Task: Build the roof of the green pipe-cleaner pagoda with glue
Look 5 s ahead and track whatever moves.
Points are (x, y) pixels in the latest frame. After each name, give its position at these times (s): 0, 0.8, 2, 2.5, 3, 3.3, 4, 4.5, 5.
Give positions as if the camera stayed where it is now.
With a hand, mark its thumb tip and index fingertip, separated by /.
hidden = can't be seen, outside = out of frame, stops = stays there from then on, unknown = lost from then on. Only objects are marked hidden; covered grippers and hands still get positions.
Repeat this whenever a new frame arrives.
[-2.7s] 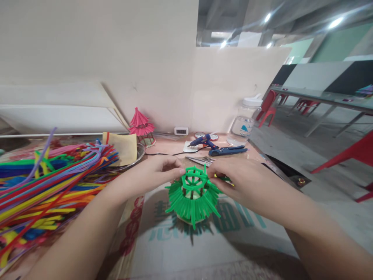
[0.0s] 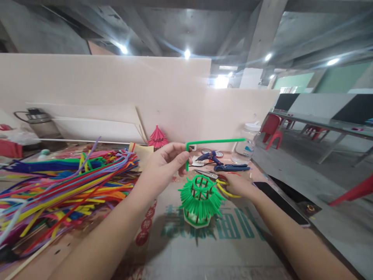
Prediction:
green pipe-cleaner pagoda: (200, 200) (200, 200) (200, 200) (200, 200) (201, 199) (202, 200) (193, 197) (189, 196) (189, 196)
scissors with yellow and red handles: (217, 180) (225, 180) (233, 170) (227, 188) (219, 182) stops
blue hot glue gun: (208, 156) (208, 156) (208, 156) (208, 156) (209, 157) (209, 157) (222, 154) (216, 165) (214, 165)
long green pipe cleaner: (211, 142) (205, 142) (186, 166) stops
short green pipe-cleaner piece: hidden hidden (182, 147) (177, 160) hidden hidden hidden hidden hidden
left hand: (194, 153)/(189, 153) (190, 152)/(188, 158) (186, 152)/(182, 150) (180, 163)/(180, 158) (191, 182)/(193, 179) (192, 187)/(195, 190) (185, 184)/(186, 188) (180, 183)/(182, 187) (181, 184)/(183, 187)
right hand: (225, 187)/(218, 175) (220, 192)/(213, 180) (221, 175)/(223, 170) (219, 190)/(214, 183) unknown

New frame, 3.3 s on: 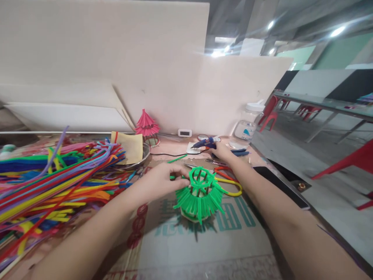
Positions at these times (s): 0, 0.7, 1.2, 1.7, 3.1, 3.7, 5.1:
green pipe-cleaner pagoda: (199, 194) (189, 194) (184, 193) (184, 193) (185, 192) (185, 193) (177, 184)
blue hot glue gun: (205, 144) (227, 146) (219, 166) (218, 167) (222, 166) (224, 165) (224, 158)
left hand: (188, 183)/(191, 185) (179, 181)/(180, 185) (172, 180)/(175, 183) (174, 181)/(176, 184) (173, 181)/(177, 184) (173, 181)/(176, 184) (167, 171)/(166, 175)
right hand: (208, 148)/(209, 144) (224, 161)/(218, 161) (219, 184)/(223, 178) (214, 179)/(224, 175) (213, 180)/(213, 173) (218, 177)/(220, 172) (220, 165)/(219, 165)

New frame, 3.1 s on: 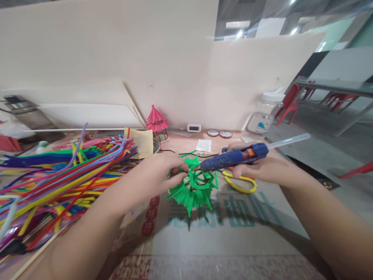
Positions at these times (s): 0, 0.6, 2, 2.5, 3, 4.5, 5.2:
green pipe-cleaner pagoda: (194, 185) (194, 186) (186, 177) (186, 177) (186, 177) (186, 177) (192, 183)
blue hot glue gun: hidden hidden (241, 151) (242, 152) (243, 152) (243, 148) (212, 134)
short green pipe-cleaner piece: hidden hidden (162, 160) (163, 160) (162, 160) (163, 160) (155, 141)
left hand: (183, 174)/(186, 177) (183, 174)/(185, 177) (177, 164)/(175, 168) (178, 164)/(179, 167) (177, 164)/(174, 169) (179, 165)/(177, 168) (162, 144)/(163, 145)
right hand: (224, 173)/(224, 166) (229, 171)/(231, 166) (231, 159)/(230, 159) (229, 162)/(227, 158) (228, 161)/(229, 156) (232, 155)/(230, 157) (213, 139)/(213, 136)

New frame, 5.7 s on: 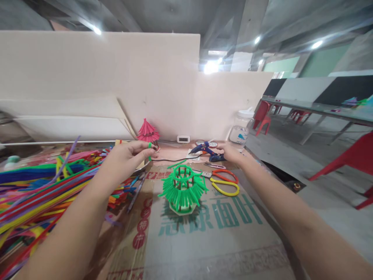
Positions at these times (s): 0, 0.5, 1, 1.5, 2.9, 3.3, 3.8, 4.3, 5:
short green pipe-cleaner piece: (150, 145) (152, 145) (166, 151) (178, 166) (186, 169) (186, 169) (187, 169) (190, 170) (189, 175)
dark blue utility knife: (219, 158) (228, 157) (239, 159) stops
left hand: (155, 150)/(156, 155) (156, 150)/(156, 155) (162, 157)/(167, 155) (177, 166)/(180, 166) (183, 190)/(190, 170) (183, 190)/(189, 172) (183, 190)/(188, 172) (182, 166)/(185, 165) (185, 172)/(186, 175)
right hand: (214, 154)/(213, 151) (231, 159)/(230, 154) (239, 138)/(236, 139) (189, 171)/(180, 168) (197, 169)/(197, 172) (198, 170)/(198, 175) (200, 172)/(192, 173) (202, 177)/(201, 181) (193, 184)/(196, 187)

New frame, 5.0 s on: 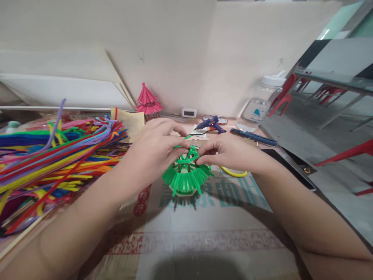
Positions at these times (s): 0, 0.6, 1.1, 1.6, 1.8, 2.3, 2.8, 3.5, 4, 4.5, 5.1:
green pipe-cleaner pagoda: (186, 173) (187, 173) (184, 171) (190, 172) (193, 176) (194, 179) (196, 175) (189, 169) (190, 169) (189, 172) (188, 173)
short green pipe-cleaner piece: (192, 151) (193, 151) (187, 148) (192, 148) (195, 152) (197, 157) (198, 153) (194, 146) (196, 148) (194, 150) (193, 152)
left hand: (187, 147)/(188, 151) (189, 148)/(189, 152) (169, 167)/(180, 132) (184, 173)/(196, 150) (191, 180)/(198, 156) (195, 185)/(200, 162) (191, 182)/(200, 156) (178, 137)/(181, 135) (189, 144)/(195, 145) (190, 151)/(193, 148) (191, 153)/(188, 156)
right hand: (196, 162)/(198, 165) (195, 162)/(198, 166) (209, 137)/(207, 144) (206, 140)/(205, 146) (204, 157)/(201, 159) (204, 165)/(208, 170) (216, 147)/(214, 153) (211, 143)/(206, 146) (204, 164)/(199, 165) (198, 166)/(199, 170) (197, 168)/(199, 172)

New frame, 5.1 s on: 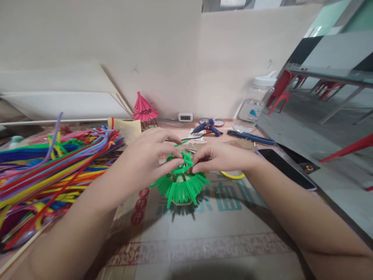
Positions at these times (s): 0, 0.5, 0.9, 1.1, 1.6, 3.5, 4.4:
long green pipe cleaner: (184, 142) (184, 142) (184, 142) (184, 142) (184, 142) (184, 142) (209, 117)
left hand: (184, 159)/(182, 162) (176, 153)/(176, 152) (187, 165)/(188, 162) (187, 165)/(188, 162) (184, 162)/(179, 168) (160, 151)/(162, 121) (184, 179)/(194, 135)

